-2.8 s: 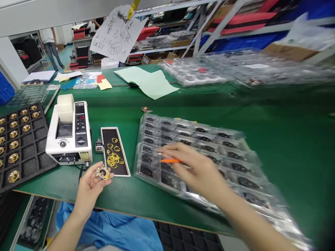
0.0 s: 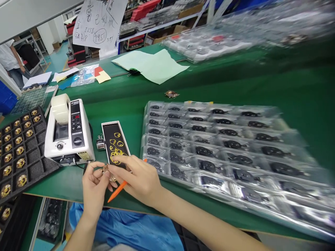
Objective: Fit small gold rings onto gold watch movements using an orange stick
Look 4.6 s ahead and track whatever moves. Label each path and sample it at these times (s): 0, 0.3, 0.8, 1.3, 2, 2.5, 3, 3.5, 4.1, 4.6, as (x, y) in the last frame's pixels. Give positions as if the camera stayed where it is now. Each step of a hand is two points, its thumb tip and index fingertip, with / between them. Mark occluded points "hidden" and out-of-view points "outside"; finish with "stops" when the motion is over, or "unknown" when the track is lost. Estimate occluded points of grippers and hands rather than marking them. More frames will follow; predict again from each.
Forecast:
orange stick: (124, 185) (124, 185) (124, 188) (125, 189) (127, 189) (132, 167) (126, 167) (133, 160) (125, 159) (124, 160)
gold watch case: (108, 174) (107, 175) (105, 176) (105, 177) (101, 181) (96, 170) (104, 171) (110, 168) (116, 175) (116, 175)
round metal watch back: hidden hidden hidden hidden hidden hidden (108, 168) (112, 165) (115, 172) (114, 173)
piece of clear tape: hidden hidden hidden hidden hidden hidden hidden (65, 162) (116, 176) (115, 177)
left hand: (110, 169)/(104, 167) (111, 171)/(109, 167) (113, 174)/(111, 168) (111, 175)/(112, 169) (112, 178)/(107, 182) (100, 170)/(105, 169) (101, 177)/(99, 164) (68, 161)/(70, 167) (112, 171)/(112, 183) (115, 168)/(113, 180)
right hand: (115, 169)/(109, 170) (115, 170)/(108, 171) (116, 175)/(110, 176) (115, 175)/(110, 174) (110, 180)/(120, 191) (110, 164)/(121, 183) (109, 171)/(119, 178) (112, 168)/(124, 174) (123, 170)/(123, 175) (121, 170)/(121, 176)

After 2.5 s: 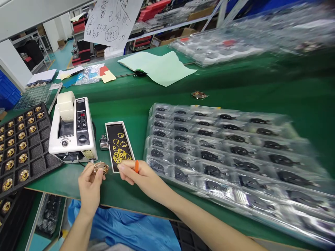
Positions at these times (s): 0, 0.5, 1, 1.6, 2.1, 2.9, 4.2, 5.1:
orange stick: (137, 167) (130, 166) (138, 160) (130, 159) (129, 160) (129, 162) (142, 160) (138, 123)
gold watch case: (101, 168) (111, 168) (118, 166) (126, 172) (126, 173) (126, 174) (118, 190) (115, 105)
round metal watch back: hidden (111, 166) (117, 164) (120, 171) (119, 172) (119, 173) (127, 181) hidden
piece of clear tape: hidden hidden (69, 158) (120, 175) (119, 176) (119, 174) (128, 182) hidden
left hand: (104, 168)/(108, 167) (104, 175)/(103, 163) (72, 157)/(74, 164) (117, 170)/(116, 182) (120, 167)/(117, 179) (118, 170)/(118, 182) (97, 193)/(97, 180) (31, 126)/(30, 125)
right hand: (115, 163)/(124, 182) (114, 169)/(123, 177) (117, 167)/(128, 174) (129, 169)/(127, 174) (127, 169)/(125, 175) (128, 170)/(126, 177) (132, 172)/(131, 176) (133, 123)/(137, 133)

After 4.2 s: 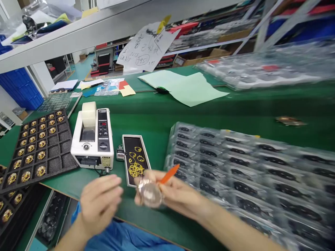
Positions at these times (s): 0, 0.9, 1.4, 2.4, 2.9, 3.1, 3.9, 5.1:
orange stick: (169, 175) (162, 138) (188, 178) (174, 199) (155, 208) (182, 187) (145, 201) (160, 160)
gold watch case: (150, 193) (184, 120) stops
gold watch case: (52, 130) (51, 129) (123, 175) (119, 171) (124, 174) (123, 176) (127, 179) (125, 176)
small gold ring: hidden hidden hidden (120, 171) (124, 174) (122, 176) stops
left hand: (116, 199)/(120, 185) (52, 125)/(51, 124) (125, 176)/(123, 167) (118, 172)/(115, 159) (125, 173)/(120, 161) (129, 178)/(122, 166) (131, 177)/(127, 171) (132, 180)/(122, 167)
right hand: (158, 184)/(153, 189) (157, 137)/(160, 149) (172, 172)/(149, 177) (146, 191)/(133, 188) (139, 192)/(124, 186) (154, 175)/(142, 175) (144, 184)/(136, 184) (160, 165)/(158, 168)

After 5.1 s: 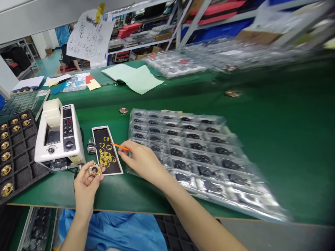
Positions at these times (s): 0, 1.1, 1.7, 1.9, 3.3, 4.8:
orange stick: (121, 147) (159, 154) (116, 162) (116, 163) (111, 172) (115, 191)
gold watch case: (95, 171) (96, 172) (100, 171) (101, 171) (101, 172) (99, 179)
round metal watch back: hidden (140, 152) (101, 168) (102, 169) (101, 170) hidden
left hand: (101, 172)/(93, 162) (98, 173)/(95, 162) (103, 173)/(100, 160) (104, 173)/(100, 159) (104, 170)/(105, 173) (104, 177)/(102, 170)
right hand: (122, 151)/(121, 155) (146, 151)/(139, 155) (103, 167)/(107, 174) (104, 166)/(107, 173) (105, 168)/(104, 171) (105, 178)/(100, 178)

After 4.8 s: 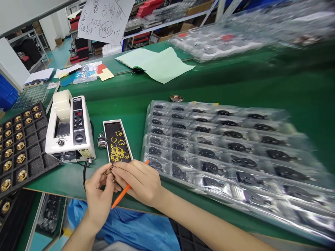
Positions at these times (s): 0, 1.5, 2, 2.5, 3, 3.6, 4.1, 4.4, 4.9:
orange stick: (127, 188) (130, 164) (136, 164) (134, 156) (128, 162) (126, 161) (127, 163) (137, 170) (120, 103)
gold watch case: (109, 174) (101, 170) (109, 165) (114, 166) (118, 174) (116, 173) (115, 174) (115, 198) (116, 141)
round metal watch back: hidden hidden (111, 164) (113, 164) (115, 172) (114, 171) (114, 172) (123, 193) hidden
piece of clear tape: hidden hidden hidden (90, 163) (113, 173) (115, 176) (114, 174) (123, 195) hidden
left hand: (115, 173)/(113, 166) (104, 170)/(110, 166) (73, 162)/(81, 161) (87, 165)/(92, 177) (112, 171)/(112, 185) (111, 171)/(109, 186) (111, 176)/(111, 169) (117, 199)/(119, 176) (25, 170)/(25, 171)
right hand: (116, 174)/(110, 173) (110, 165)/(119, 181) (110, 166)/(121, 175) (121, 166)/(125, 171) (124, 170)/(126, 176) (121, 170)/(124, 176) (123, 173)/(124, 177) (131, 183)/(128, 186) (115, 108)/(115, 109)

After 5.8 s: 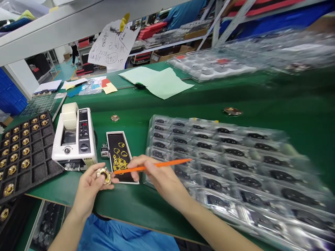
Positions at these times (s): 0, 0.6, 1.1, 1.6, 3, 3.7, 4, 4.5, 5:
orange stick: (152, 166) (141, 199) (140, 208) (134, 198) (129, 183) (160, 157) (220, 149) (224, 190) (140, 169)
gold watch case: (104, 176) (104, 180) (100, 175) (106, 173) (118, 176) (109, 179) (100, 181) (107, 183) (109, 173)
small gold ring: (115, 172) (104, 180) (101, 175) (106, 173) hidden (108, 179) (98, 181) (106, 183) (109, 173)
round metal watch back: hidden hidden hidden hidden hidden hidden hidden (210, 181) (120, 172)
left hand: (105, 174)/(105, 165) (100, 173)/(102, 163) (98, 168)/(99, 162) (108, 173)/(105, 162) (121, 182)/(117, 167) (111, 179)/(106, 170) (101, 181)/(98, 172) (104, 183)/(104, 173) (111, 177)/(108, 161)
right hand: (143, 159)/(127, 170) (121, 193)/(110, 194) (118, 197)/(108, 194) (120, 185)/(108, 182) (123, 176)/(123, 183) (139, 157)/(140, 162) (197, 155)/(197, 161) (226, 185)/(213, 188) (124, 171)/(125, 178)

